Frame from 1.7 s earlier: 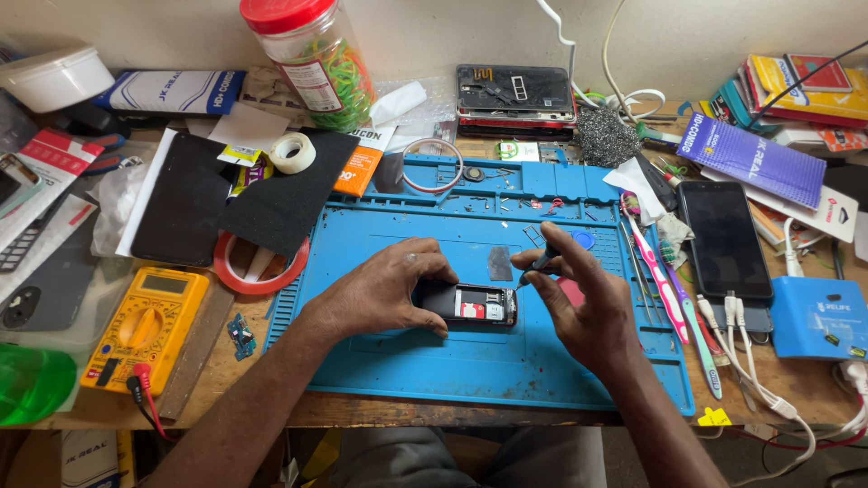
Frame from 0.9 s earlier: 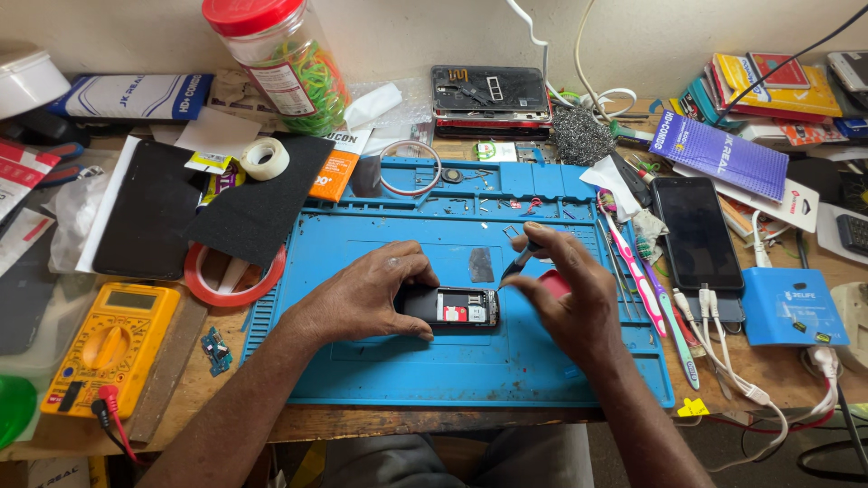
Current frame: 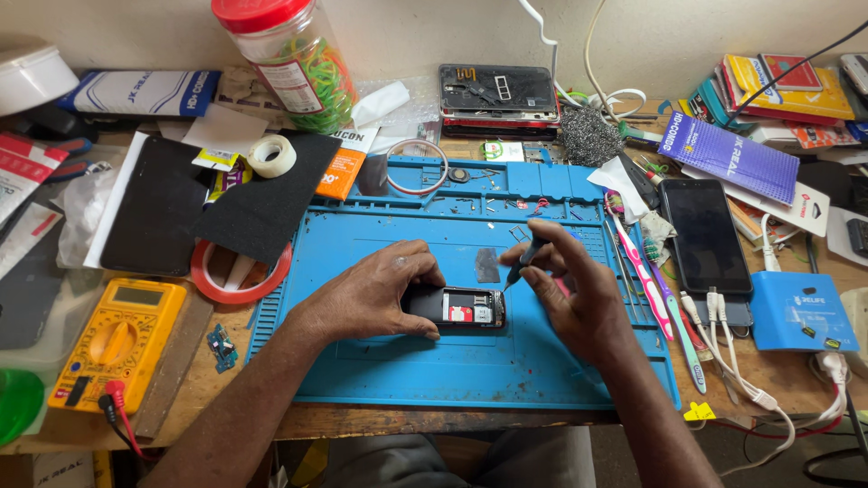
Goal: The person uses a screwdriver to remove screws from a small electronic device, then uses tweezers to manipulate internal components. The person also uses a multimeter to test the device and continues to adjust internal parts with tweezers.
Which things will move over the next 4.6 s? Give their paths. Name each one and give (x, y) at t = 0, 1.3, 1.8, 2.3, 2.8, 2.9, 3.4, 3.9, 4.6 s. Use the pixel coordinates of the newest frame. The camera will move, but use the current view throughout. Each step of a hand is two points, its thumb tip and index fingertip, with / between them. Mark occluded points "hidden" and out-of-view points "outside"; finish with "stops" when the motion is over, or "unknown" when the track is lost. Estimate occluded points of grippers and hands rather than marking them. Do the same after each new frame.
black precision screwdriver: (525, 258) (523, 261) (525, 263) (552, 251) (562, 250) (559, 253) (538, 287) (531, 290) (522, 290)
left hand: (434, 345)/(437, 291) (432, 345)/(434, 293) (429, 345)/(434, 291) (457, 311)/(466, 271) (448, 261)/(460, 258) (446, 258)/(460, 252) (443, 336)/(446, 283) stops
right hand: (524, 277)/(530, 222) (509, 280)/(531, 227) (517, 287)/(540, 226) (536, 272)/(603, 200) (545, 270)/(621, 206) (540, 271)/(604, 211) (525, 297)/(557, 247) (520, 302)/(544, 257) (509, 318)/(527, 272)

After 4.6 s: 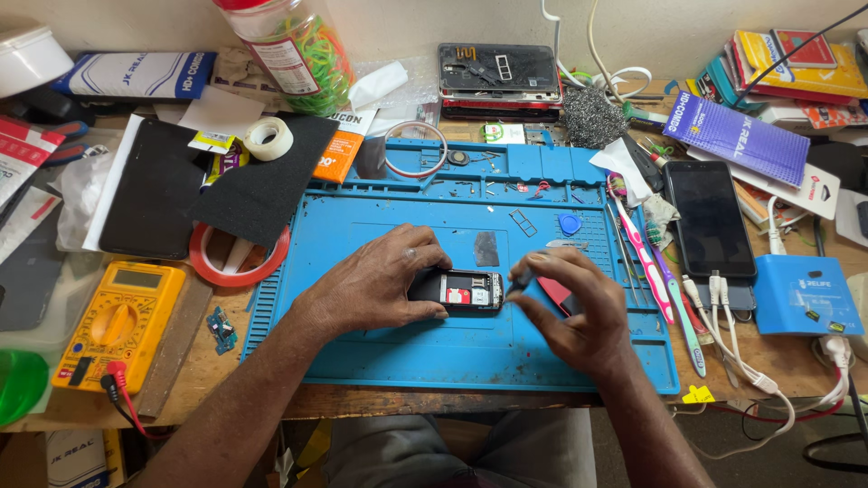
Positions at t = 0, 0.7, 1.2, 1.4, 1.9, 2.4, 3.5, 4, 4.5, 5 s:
black precision screwdriver: (522, 274) (530, 270) (539, 270) (558, 259) (565, 247) (543, 253) (505, 257) (494, 248) (488, 250) (487, 245)
left hand: (443, 321)/(446, 270) (443, 322)/(445, 270) (443, 322)/(444, 273) (448, 326)/(453, 264) (466, 264)/(462, 260) (418, 320)/(420, 263) (435, 321)/(426, 276) (438, 322)/(429, 279) stops
right hand: (509, 302)/(527, 256) (519, 292)/(535, 235) (528, 290)/(557, 227) (542, 275)/(601, 210) (551, 260)/(618, 209) (524, 268)/(568, 221) (495, 271)/(522, 232) (482, 267)/(508, 230) (480, 271)/(484, 213) (470, 264)/(493, 207)

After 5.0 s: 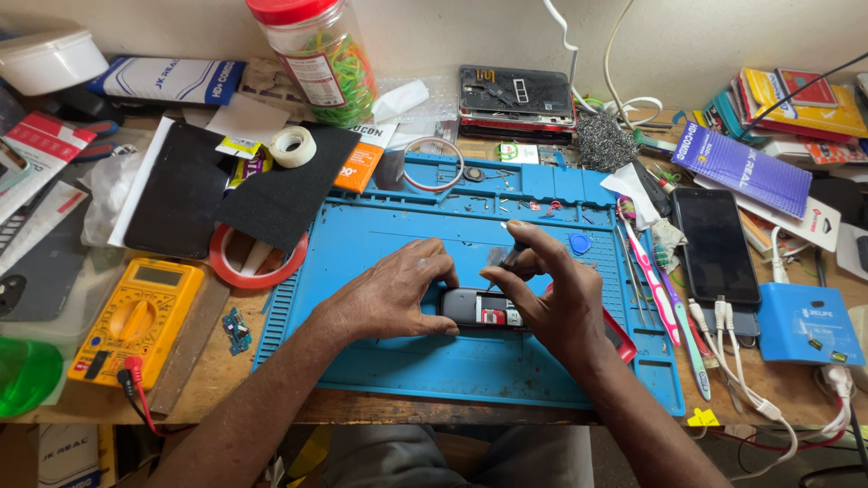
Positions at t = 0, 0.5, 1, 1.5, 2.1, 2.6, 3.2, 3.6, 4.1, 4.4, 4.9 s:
left hand: (452, 339)/(446, 293) (452, 333)/(449, 289) (451, 335)/(447, 291) (452, 334)/(448, 290) (453, 335)/(454, 288) (497, 287)/(495, 285) (492, 280)/(511, 238) (490, 282)/(507, 223) (510, 285)/(518, 225) (502, 278)/(519, 222) (495, 289)/(491, 255)
right hand: (488, 277)/(516, 224) (487, 279)/(502, 231) (489, 272)/(506, 226) (494, 279)/(506, 233) (505, 277)/(514, 221) (500, 281)/(507, 228) (490, 296)/(509, 234) (494, 279)/(504, 227) (492, 282)/(512, 227) (496, 279)/(516, 226) (504, 282)/(523, 219)

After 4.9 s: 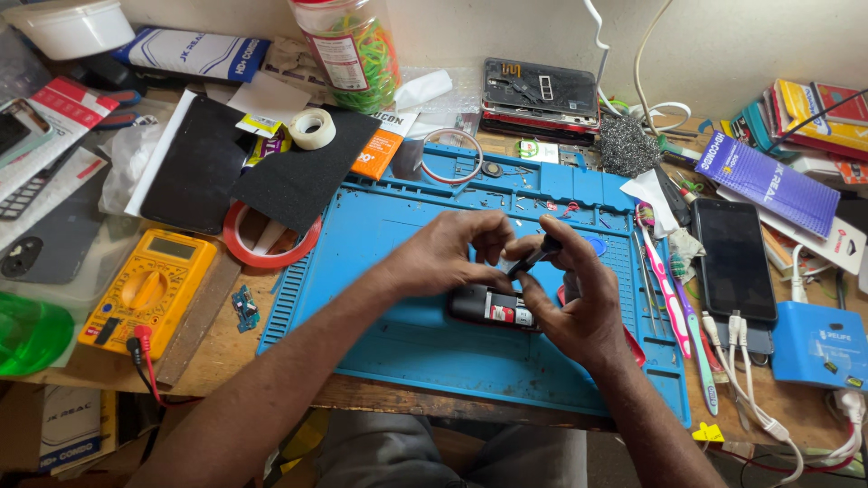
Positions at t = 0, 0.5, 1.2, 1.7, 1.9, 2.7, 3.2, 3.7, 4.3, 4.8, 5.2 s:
black precision screwdriver: (532, 258) (527, 257) (571, 237) (596, 229) (602, 233) (524, 290) (520, 291) (526, 293) (521, 292) stops
left hand: (509, 286)/(507, 252) (476, 266)/(481, 260) (495, 267)/(495, 255) (510, 280)/(510, 278) (495, 247)/(497, 247) (472, 321)/(485, 277) (473, 322)/(484, 276) (507, 312)/(533, 299) (518, 315)/(540, 297) (520, 318)/(527, 296) (519, 313)/(529, 294)
right hand: (518, 280)/(543, 216) (507, 288)/(541, 218) (548, 255)/(625, 196) (575, 241)/(669, 189) (578, 245)/(672, 194) (516, 307)/(541, 264) (497, 308)/(534, 269) (504, 325)/(533, 263) (506, 315)/(517, 264) (530, 316)/(517, 267) (546, 317)/(517, 264)

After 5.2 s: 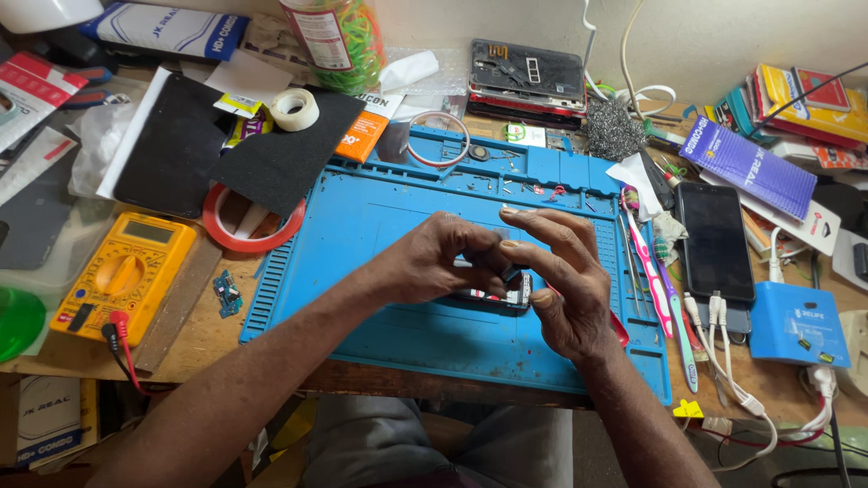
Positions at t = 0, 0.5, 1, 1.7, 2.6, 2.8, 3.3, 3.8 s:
black precision screwdriver: (507, 268) (509, 268) (505, 269) (506, 268) (513, 261) (547, 242) (575, 224) (575, 219)
left hand: (504, 295)/(515, 276) (505, 298)/(494, 268) (498, 288)/(505, 269) (516, 309)/(510, 267) (470, 220)/(453, 200) (467, 238)/(462, 224) (487, 248)/(483, 241) (480, 242)/(483, 234)
right hand: (531, 298)/(502, 246) (531, 294)/(506, 241) (527, 296)/(505, 243) (516, 297)/(508, 238) (499, 285)/(518, 216) (528, 261)/(587, 182) (553, 239)/(639, 175) (557, 230)/(640, 174)

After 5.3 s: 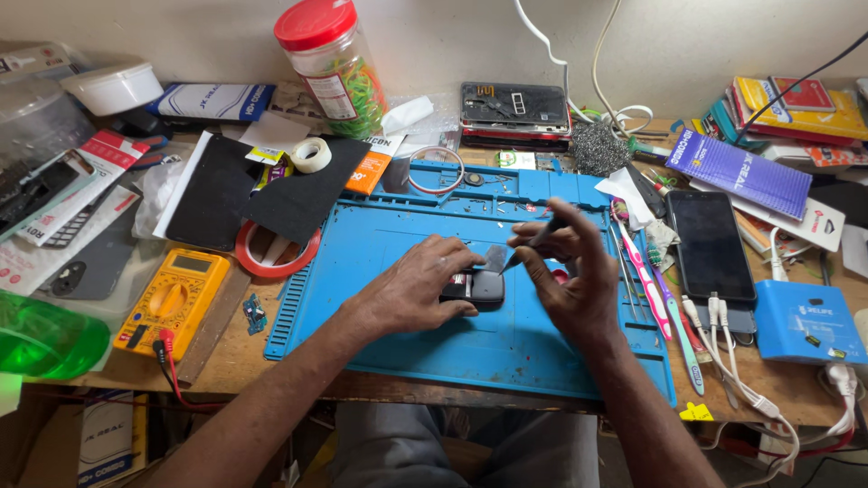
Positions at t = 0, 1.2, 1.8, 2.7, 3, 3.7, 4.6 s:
small black mobile phone with open back: (461, 287) (445, 280) stops
black precision screwdriver: (532, 244) (503, 264) (493, 268) (498, 265) (492, 269) (499, 265) (500, 261)
left hand: (470, 317)/(478, 265) (456, 307)/(462, 268) (494, 289)/(512, 278) (502, 280)/(495, 287) (507, 289)/(507, 272) (499, 286)/(494, 279) (507, 290)/(486, 269)
right hand: (522, 254)/(551, 201) (486, 282)/(508, 237) (477, 294)/(488, 241) (491, 276)/(491, 236) (493, 280)/(483, 239) (503, 276)/(491, 235) (503, 272)/(496, 230)

